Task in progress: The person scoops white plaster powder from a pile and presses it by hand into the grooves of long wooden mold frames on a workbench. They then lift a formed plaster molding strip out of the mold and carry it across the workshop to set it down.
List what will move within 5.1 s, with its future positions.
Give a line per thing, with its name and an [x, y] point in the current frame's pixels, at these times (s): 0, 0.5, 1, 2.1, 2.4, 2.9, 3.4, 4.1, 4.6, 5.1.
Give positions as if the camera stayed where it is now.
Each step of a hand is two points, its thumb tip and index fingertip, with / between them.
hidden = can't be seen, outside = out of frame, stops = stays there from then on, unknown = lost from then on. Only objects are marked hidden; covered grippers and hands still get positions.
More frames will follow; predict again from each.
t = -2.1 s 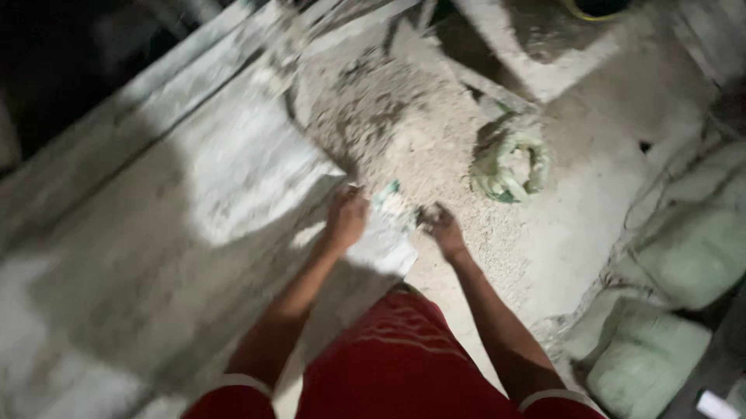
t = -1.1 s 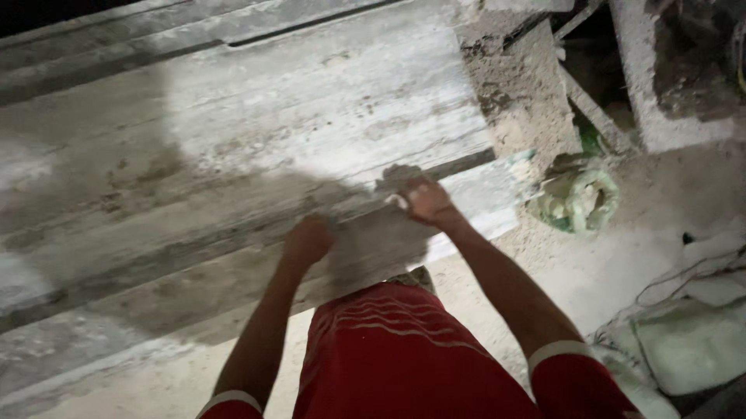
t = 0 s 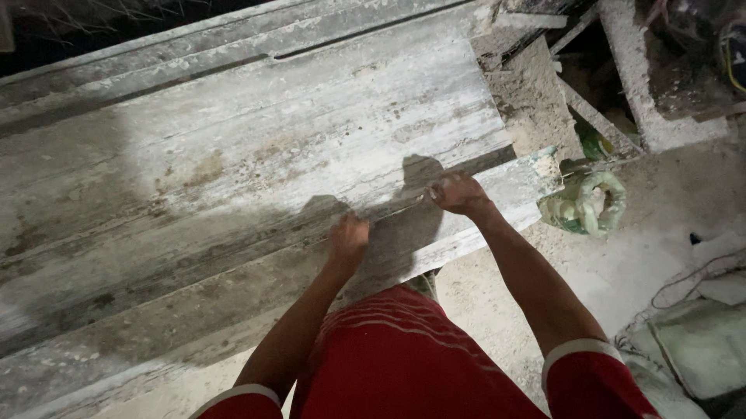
long grey plaster-stained mold: [251, 289] [252, 284] [219, 300] [200, 310] [185, 318] [172, 323] [175, 321] [180, 319] [190, 317] [188, 314]
left hand: [365, 228]/[361, 226] [343, 227]/[341, 211] [281, 260]/[267, 248] [287, 253]/[272, 239] [287, 257]/[283, 253] [200, 295]/[190, 290] [183, 289]/[169, 303] [180, 293]/[179, 296] stops
right hand: [424, 191]/[434, 189] [427, 193]/[432, 189] [400, 204]/[404, 183] [355, 241]/[346, 221] [300, 259]/[294, 238] [291, 255]/[294, 229] [282, 258]/[295, 242] [285, 253]/[295, 241] [298, 253]/[304, 237] [288, 257]/[300, 242]

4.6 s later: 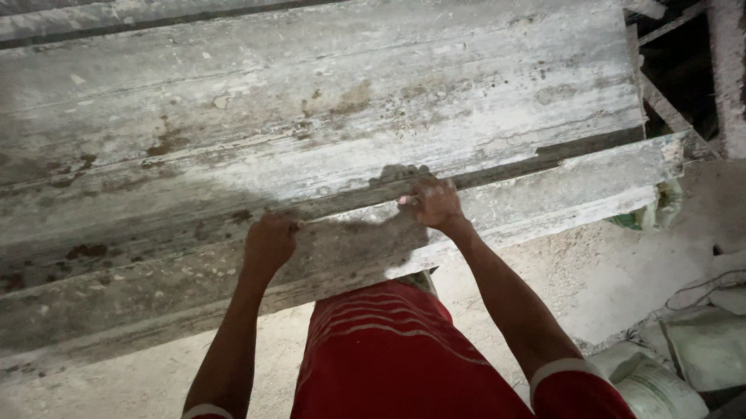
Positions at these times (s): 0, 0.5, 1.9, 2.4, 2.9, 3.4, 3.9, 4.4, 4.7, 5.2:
long grey plaster-stained mold: [297, 251] [299, 248] [255, 258] [209, 259] [213, 256] [213, 250] [234, 252] [245, 251] [228, 257] [219, 267]
left hand: [297, 225]/[294, 228] [297, 225]/[294, 230] [194, 233]/[186, 214] [147, 244]/[133, 235] [143, 238]/[139, 241] [150, 239]/[140, 245] [149, 238]/[143, 245] [143, 242]/[144, 245] [149, 248]/[141, 254] [149, 255]/[141, 259]
right hand: [406, 205]/[410, 190] [402, 206]/[411, 193] [324, 197]/[329, 187] [316, 208]/[328, 195] [325, 202]/[339, 194] [327, 199]/[338, 189] [330, 196]/[342, 187] [339, 197]/[350, 195] [339, 204]/[349, 199] [329, 213]/[340, 208]

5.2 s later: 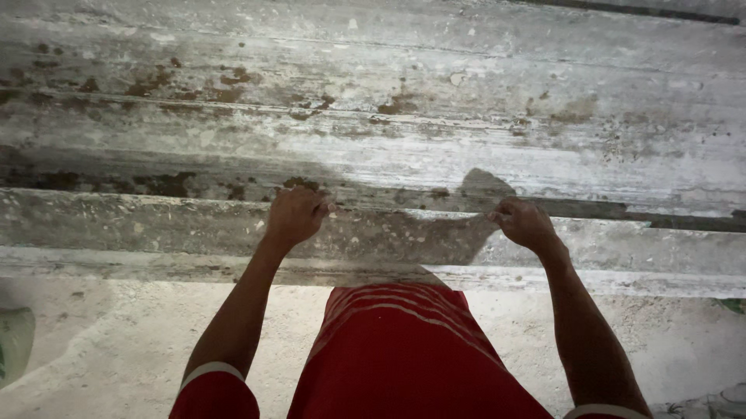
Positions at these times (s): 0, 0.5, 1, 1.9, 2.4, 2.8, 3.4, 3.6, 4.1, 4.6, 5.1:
long grey plaster-stained mold: [379, 236] [374, 236] [365, 240] [246, 240] [241, 237] [265, 242] [272, 237] [286, 243] [313, 239] [341, 244] [358, 253]
left hand: [328, 208]/[318, 209] [331, 202]/[315, 202] [289, 191]/[280, 180] [150, 190]/[149, 186] [140, 186]/[144, 183] [133, 195]/[133, 196] [130, 192]/[126, 196] [133, 196]/[128, 201] [260, 220]/[253, 202] [263, 225]/[248, 209] [250, 231]/[233, 217]
right hand: [490, 216]/[498, 214] [489, 212]/[495, 202] [409, 206]/[408, 192] [319, 194]/[327, 190] [331, 193]/[334, 184] [323, 209]/[327, 200] [310, 201]/[317, 195] [311, 207]/[318, 206] [302, 211]/[310, 210] [441, 229]/[448, 220] [456, 235]/[466, 230]

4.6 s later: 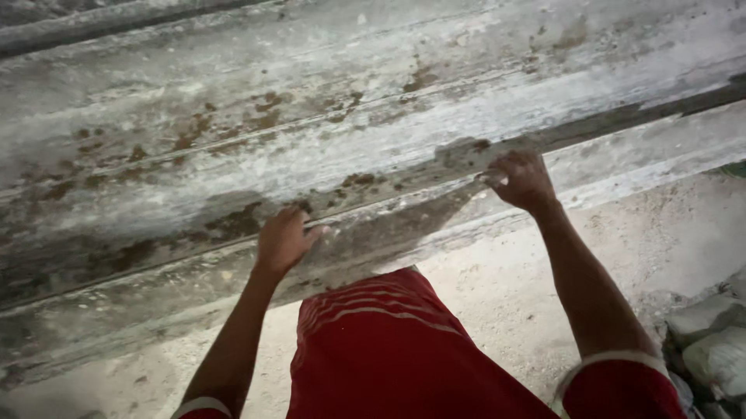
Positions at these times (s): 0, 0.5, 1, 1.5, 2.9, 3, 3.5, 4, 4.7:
long grey plaster-stained mold: [420, 212] [440, 211] [436, 158] [384, 76] outside stops
long cream plaster molding strip: hidden hidden [411, 204] [411, 204] [411, 204] [411, 204] [411, 204] [370, 222] [378, 240]
left hand: [327, 229]/[306, 221] [322, 236]/[300, 230] [284, 190]/[261, 189] [256, 115]/[225, 106] [257, 65]/[220, 28] [313, 81]/[275, 45] [310, 180]/[290, 167] [212, 203]/[155, 228] [214, 230]/[145, 257]
right hand: [486, 178]/[489, 168] [502, 178]/[509, 171] [531, 109]/[533, 113] [486, 47]/[494, 40] [422, 86]/[436, 103] [412, 107]/[416, 96] [389, 167]/[376, 153] [502, 131]/[535, 123] [514, 143]/[572, 135]

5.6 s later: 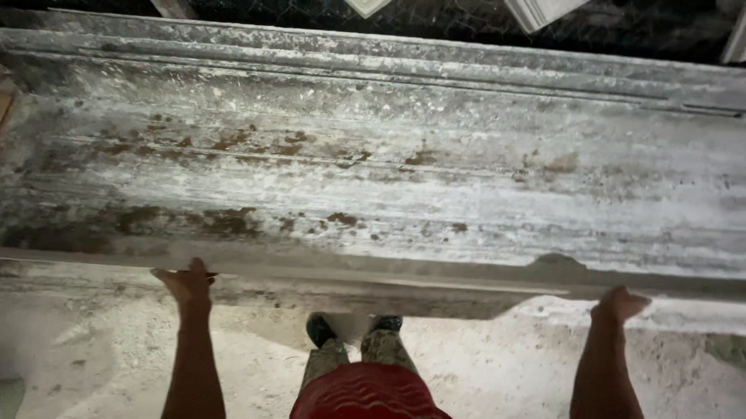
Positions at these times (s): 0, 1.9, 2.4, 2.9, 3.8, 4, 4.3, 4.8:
long cream plaster molding strip: [402, 277] [481, 119] [623, 260] outside outside outside outside outside
right hand: [626, 276]/[653, 291] [451, 371]/[462, 371] outside/[525, 406] outside outside outside outside unknown

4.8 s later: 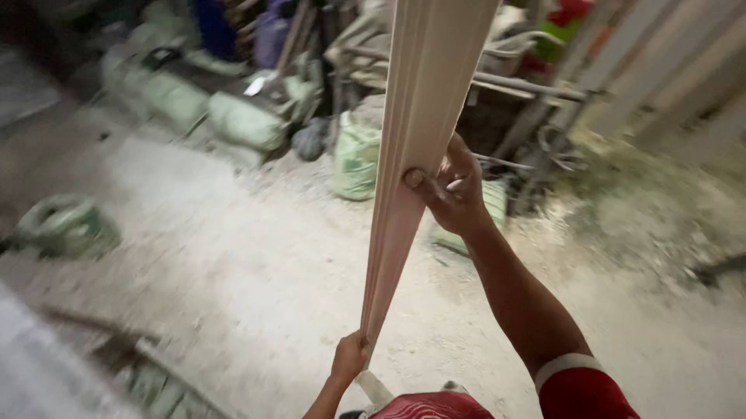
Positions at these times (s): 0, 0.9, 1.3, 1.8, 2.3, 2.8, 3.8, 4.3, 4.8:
long cream plaster molding strip: [408, 163] [723, 151] outside outside outside outside outside outside outside
left hand: [364, 342]/[366, 339] [530, 293]/[523, 294] [591, 272]/[582, 273] [667, 229]/[660, 230] outside outside unknown
right hand: [413, 177]/[420, 124] outside outside outside outside outside outside outside outside

